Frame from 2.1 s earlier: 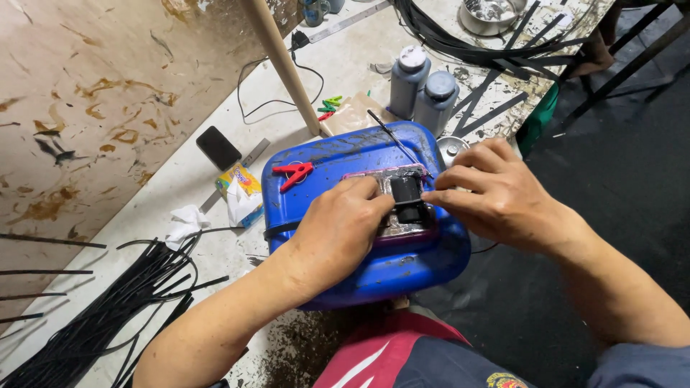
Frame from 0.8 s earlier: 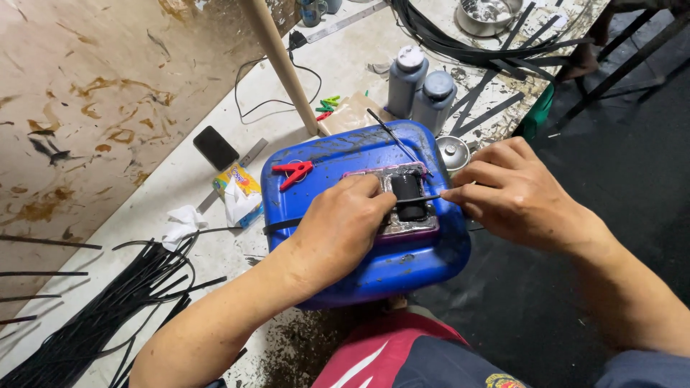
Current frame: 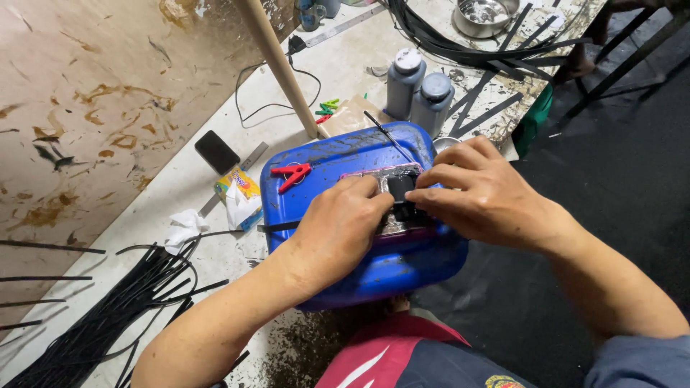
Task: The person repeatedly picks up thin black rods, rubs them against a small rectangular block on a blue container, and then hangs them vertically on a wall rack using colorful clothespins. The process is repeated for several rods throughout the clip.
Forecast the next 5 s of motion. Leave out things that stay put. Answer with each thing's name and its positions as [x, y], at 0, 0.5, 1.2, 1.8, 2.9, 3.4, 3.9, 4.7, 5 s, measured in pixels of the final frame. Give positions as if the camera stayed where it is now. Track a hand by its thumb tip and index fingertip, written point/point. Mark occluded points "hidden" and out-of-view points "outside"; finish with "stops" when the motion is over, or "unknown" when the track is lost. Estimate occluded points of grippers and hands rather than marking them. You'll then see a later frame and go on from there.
left hand: [376, 211]/[378, 213] [377, 210]/[378, 212] [378, 211]/[380, 212] [377, 211]/[379, 214] [381, 210]/[377, 211] [378, 209]/[374, 213] [378, 207]/[372, 207] [384, 201]/[388, 204] [379, 202]/[387, 203]
right hand: [422, 203]/[410, 196] [434, 202]/[422, 194] [422, 203]/[409, 196] [421, 206]/[410, 199] [426, 199]/[413, 197] [421, 198]/[411, 196] [417, 195]/[407, 195] [429, 194]/[432, 198] [422, 194]/[425, 198]

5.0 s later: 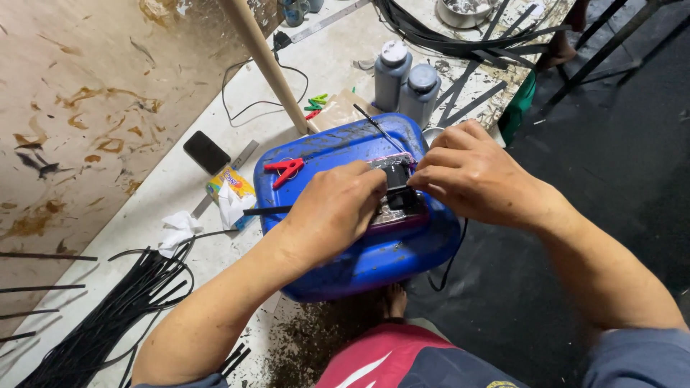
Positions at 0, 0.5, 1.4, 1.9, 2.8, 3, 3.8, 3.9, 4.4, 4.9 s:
thin black strip: [398, 188] [380, 187] [403, 182] [403, 184] [407, 183] [394, 186] [413, 184] [416, 182] [438, 178] [457, 174]
left hand: [373, 193]/[380, 193] [362, 193]/[366, 194] [372, 187]/[377, 193] [374, 187]/[377, 195] [375, 189]/[377, 196] [375, 191]/[377, 198] [368, 193]/[382, 195] [370, 192]/[383, 193] [391, 183]/[396, 173] [408, 181]/[413, 161]
right hand: [414, 182]/[417, 187] [400, 179]/[403, 183] [427, 175]/[426, 181] [425, 176]/[425, 181] [430, 180]/[429, 182] [414, 178]/[411, 184] [439, 176]/[434, 183] [441, 175]/[437, 183] [469, 170]/[452, 174] [485, 167]/[470, 173]

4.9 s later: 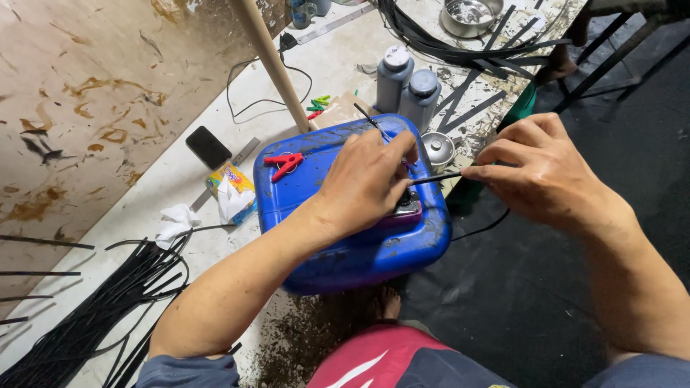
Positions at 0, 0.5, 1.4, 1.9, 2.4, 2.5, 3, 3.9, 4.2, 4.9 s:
thin black strip: [451, 175] [462, 173] [533, 231] outside outside outside outside outside hidden hidden
left hand: [402, 180]/[408, 160] [413, 179]/[421, 154] [458, 250]/[458, 237] outside outside outside outside unknown
right hand: [478, 169]/[463, 174] [492, 165]/[476, 170] [554, 230]/[547, 224] outside outside outside outside outside outside outside

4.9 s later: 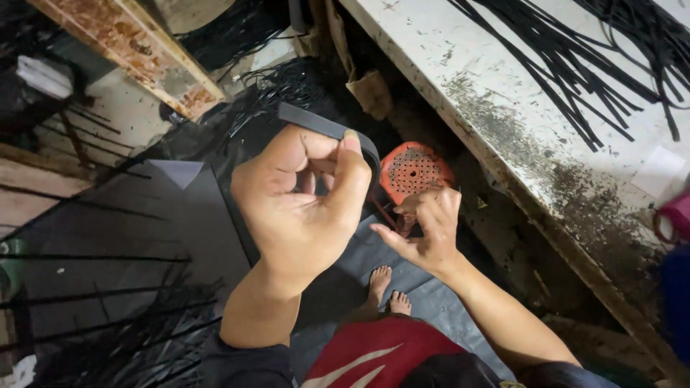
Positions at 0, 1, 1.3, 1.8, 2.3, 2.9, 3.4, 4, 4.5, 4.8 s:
thin black strip: [372, 162] [390, 153] [395, 93] outside outside outside hidden hidden hidden hidden
left hand: [350, 139]/[342, 179] [321, 115]/[314, 136] [269, 103]/[275, 127] [322, 50]/[330, 74] outside outside unknown
right hand: [373, 228]/[403, 219] [411, 171]/[425, 182] [421, 120]/[439, 135] outside outside outside outside unknown

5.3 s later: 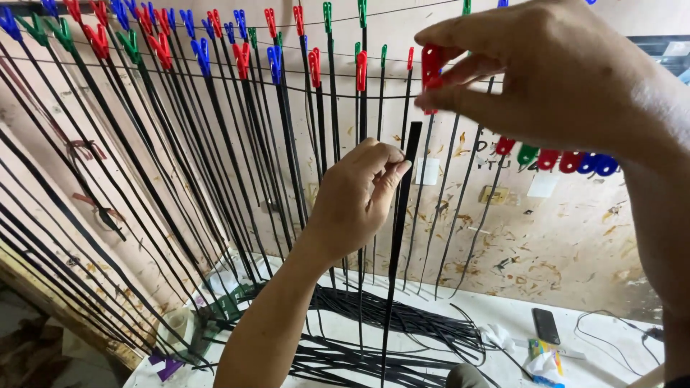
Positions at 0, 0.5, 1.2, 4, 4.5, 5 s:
thin black strip: [396, 253] [397, 256] [395, 263] [98, 212] [92, 215] [40, 203]
red clothespin: [431, 75] [426, 84] [421, 86] hidden hidden hidden
left hand: [401, 171]/[401, 172] [402, 171]/[400, 174] [402, 169]/[404, 162] [136, 247]/[128, 223] [129, 245]/[121, 222] [138, 270]/[120, 248]
right hand: [432, 102]/[424, 40] [423, 85]/[424, 59] [415, 95]/[415, 57] [72, 76]/[81, 84] unknown

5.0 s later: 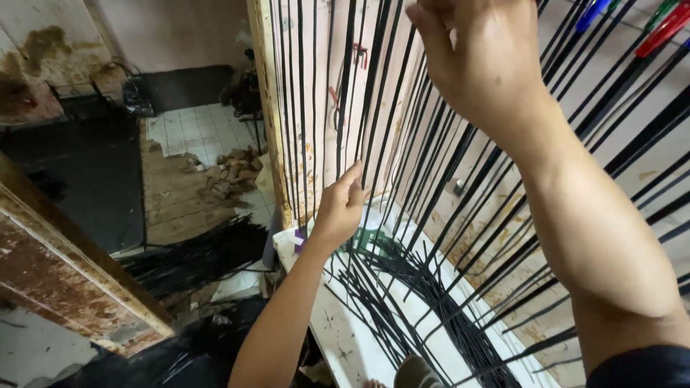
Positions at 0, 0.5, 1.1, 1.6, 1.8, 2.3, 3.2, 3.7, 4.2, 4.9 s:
left hand: [361, 189]/[359, 161] [417, 290]/[419, 288] outside outside outside outside outside outside outside outside
right hand: [419, 1]/[431, 7] [448, 206]/[450, 211] [468, 353]/[470, 354] outside outside outside outside outside outside outside

